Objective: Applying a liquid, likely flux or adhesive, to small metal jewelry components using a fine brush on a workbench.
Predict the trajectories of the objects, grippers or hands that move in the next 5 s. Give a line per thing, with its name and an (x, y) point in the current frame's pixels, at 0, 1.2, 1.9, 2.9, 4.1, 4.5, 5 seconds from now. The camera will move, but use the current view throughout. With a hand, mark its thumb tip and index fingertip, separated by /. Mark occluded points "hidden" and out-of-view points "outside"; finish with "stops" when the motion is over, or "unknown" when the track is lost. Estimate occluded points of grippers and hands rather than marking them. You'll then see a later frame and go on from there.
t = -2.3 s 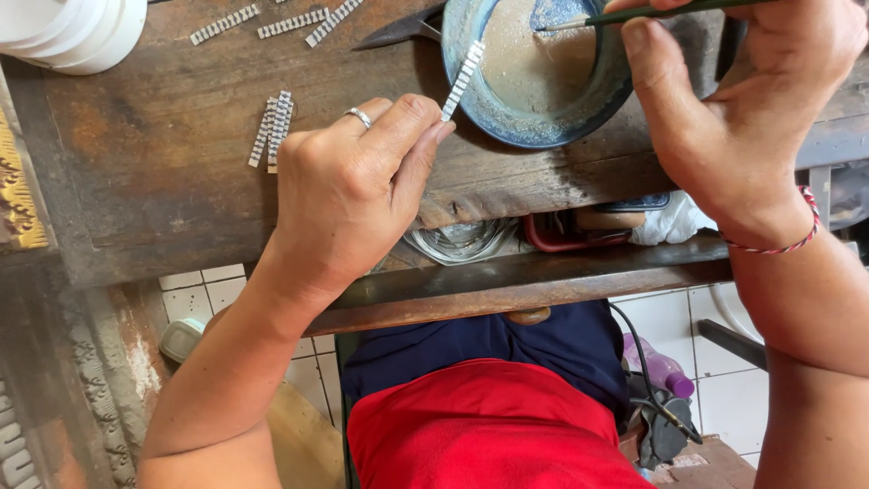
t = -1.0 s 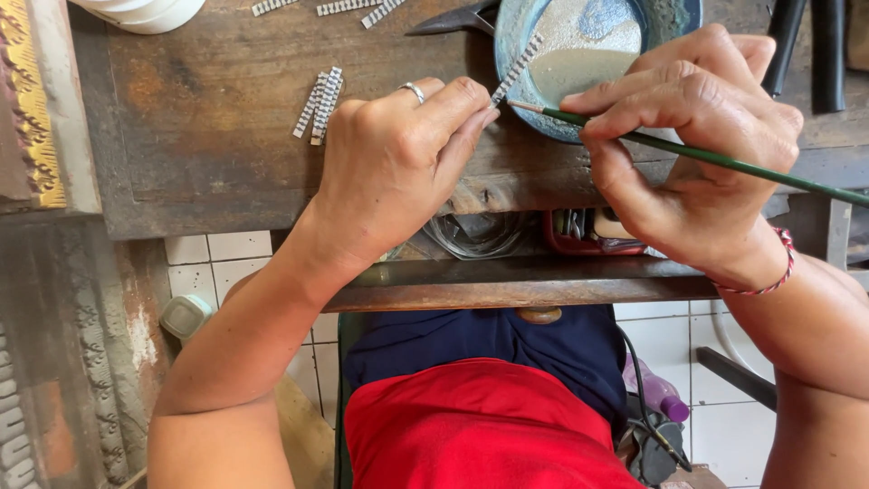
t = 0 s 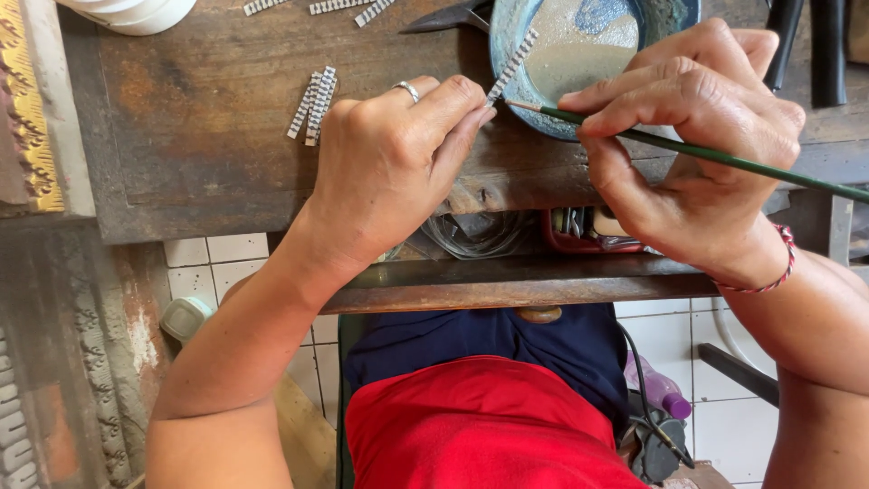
fine green-handled paintbrush: (693, 151) (700, 154) outside (734, 9) (675, 191) (669, 190) (667, 187)
right hand: (594, 103)/(597, 134) (597, 105)/(596, 136) outside/(744, 10) (687, 11)/(694, 23) (576, 138)/(578, 148) (579, 135)/(573, 146) (578, 130)/(573, 146)

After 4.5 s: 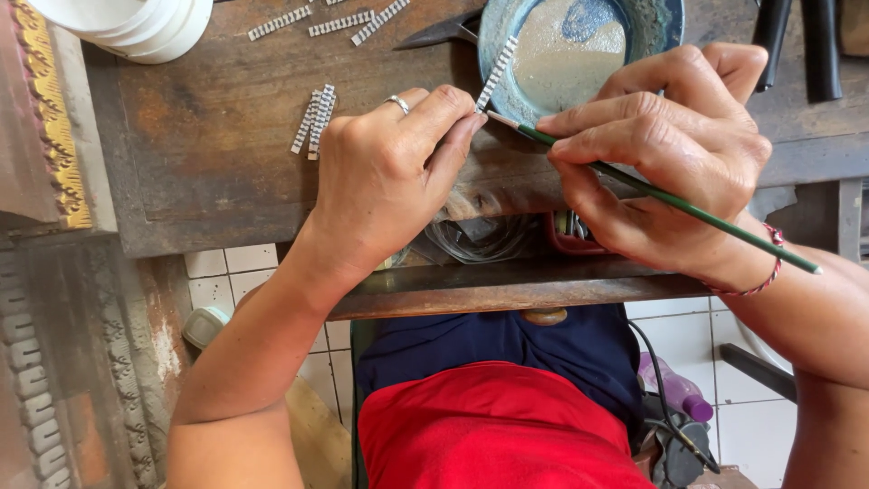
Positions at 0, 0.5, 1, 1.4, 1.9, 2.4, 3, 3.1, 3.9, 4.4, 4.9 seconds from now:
fine green-handled paintbrush: (652, 190) (650, 188) (654, 189) (657, 189) (662, 188) (669, 184) (680, 163) (681, 161) (684, 157) (681, 159) (700, 116)
right hand: (562, 139)/(558, 150) (561, 135)/(558, 150) (565, 135)/(559, 151) (566, 137)/(563, 152) (572, 137)/(564, 149) (576, 132)/(566, 147) (572, 117)/(571, 142) (574, 116)/(575, 141) (571, 111)/(578, 137) (571, 109)/(574, 135) (614, 87)/(628, 99)

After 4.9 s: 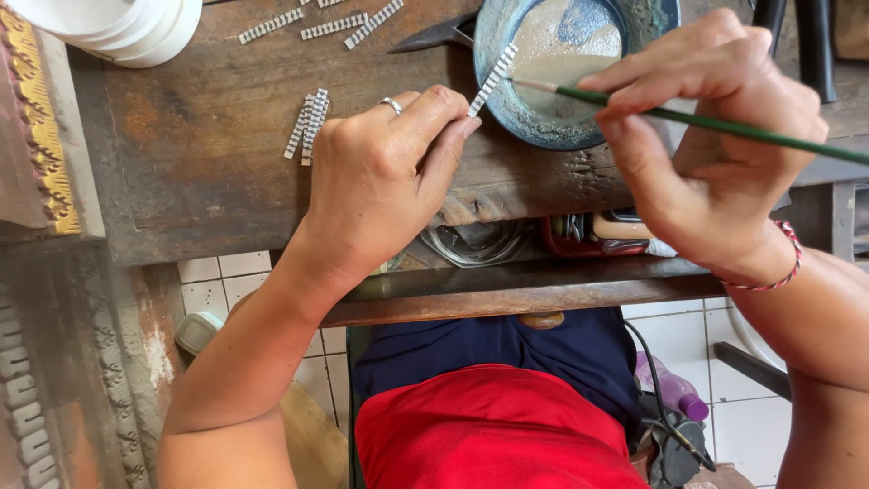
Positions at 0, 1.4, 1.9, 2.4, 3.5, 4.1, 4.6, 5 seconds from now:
small silver link strip: (493, 80) (501, 115) (497, 102) (501, 113) (514, 64) outside (515, 60) (518, 57)
fine green-handled paintbrush: (699, 121) hidden (696, 9) (659, 12) outside outside outside outside
left hand: (465, 111)/(457, 122) (463, 124)/(457, 132) (456, 104)/(461, 113) (461, 110)/(463, 120) (470, 64)/(478, 68) outside/(485, 3) (474, 59)/(478, 62) (478, 54)/(486, 58)

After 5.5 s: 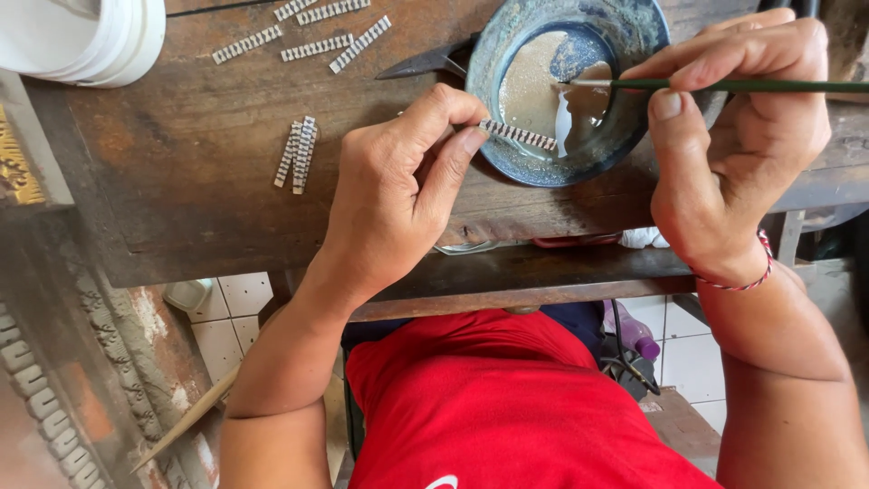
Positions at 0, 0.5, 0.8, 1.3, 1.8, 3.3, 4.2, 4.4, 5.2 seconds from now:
small silver link strip: (519, 134) (520, 148) (489, 159) (497, 165) (492, 166) (487, 159) stops
fine green-handled paintbrush: (726, 84) (733, 131) (756, 95) (721, 78) (699, 123) (677, 171) (674, 168) stops
left hand: (481, 130)/(482, 134) (483, 143)/(484, 151) (455, 150)/(456, 157) (465, 153)/(463, 164) (460, 154)/(455, 165) (457, 144)/(448, 153) stops
right hand: (673, 82)/(691, 84) (672, 132)/(733, 118) (680, 91)/(710, 90) (663, 72)/(689, 72) (668, 118)/(705, 112) (588, 158)/(598, 171) (588, 158)/(598, 163) (588, 155)/(598, 167) (591, 151)/(600, 161)

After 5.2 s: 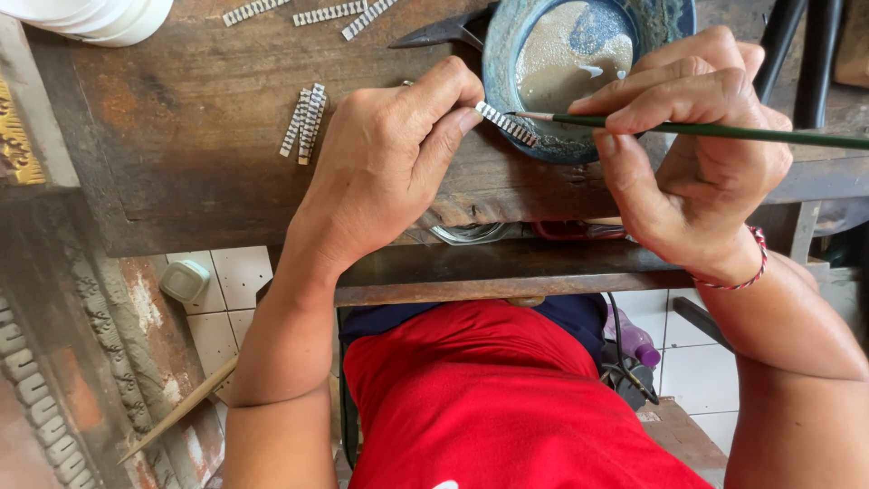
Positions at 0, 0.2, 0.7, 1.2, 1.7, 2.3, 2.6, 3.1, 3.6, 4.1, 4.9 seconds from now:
fine green-handled paintbrush: (699, 129) (705, 131) (698, 137) (698, 136) (699, 137) (695, 143) (695, 142) (695, 142) (697, 144) (695, 140) (769, 63)
right hand: (611, 119)/(620, 130) (617, 120)/(629, 130) (607, 122)/(618, 136) (604, 118)/(613, 133) (610, 119)/(617, 130) (601, 121)/(605, 139) (602, 118)/(608, 137) (601, 121)/(606, 139) (598, 123)/(602, 142) (604, 118)/(610, 137) (715, 53)/(744, 55)

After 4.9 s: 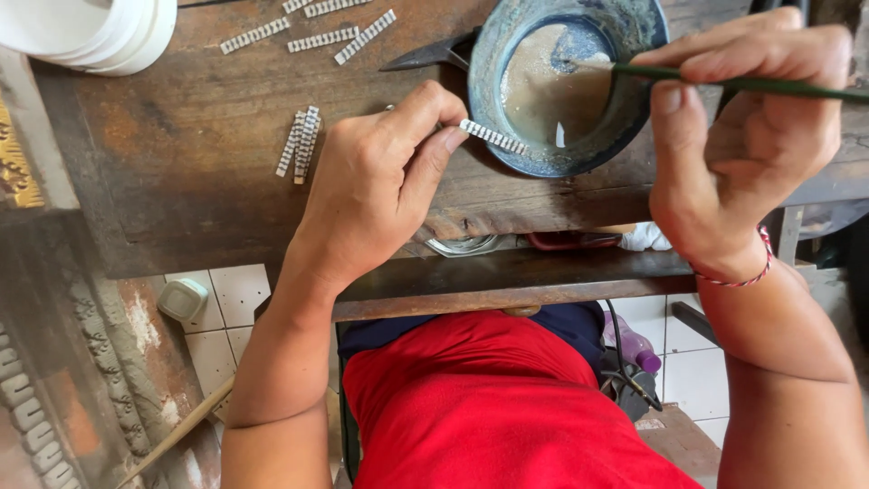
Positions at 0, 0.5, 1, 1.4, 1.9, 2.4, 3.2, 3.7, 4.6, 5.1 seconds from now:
fine green-handled paintbrush: (733, 82) (725, 63) (712, 68) (678, 137) (668, 150) (668, 149) (727, 100) (728, 80) (712, 69) (718, 72)
right hand: (683, 73)/(710, 74) (654, 58)/(681, 58) (654, 57)/(686, 63) (611, 126)/(627, 143) (588, 137)/(593, 152) (584, 134)/(592, 148) (677, 90)/(704, 90) (673, 68)/(698, 71) (655, 65)/(680, 63) (670, 60)/(698, 66)

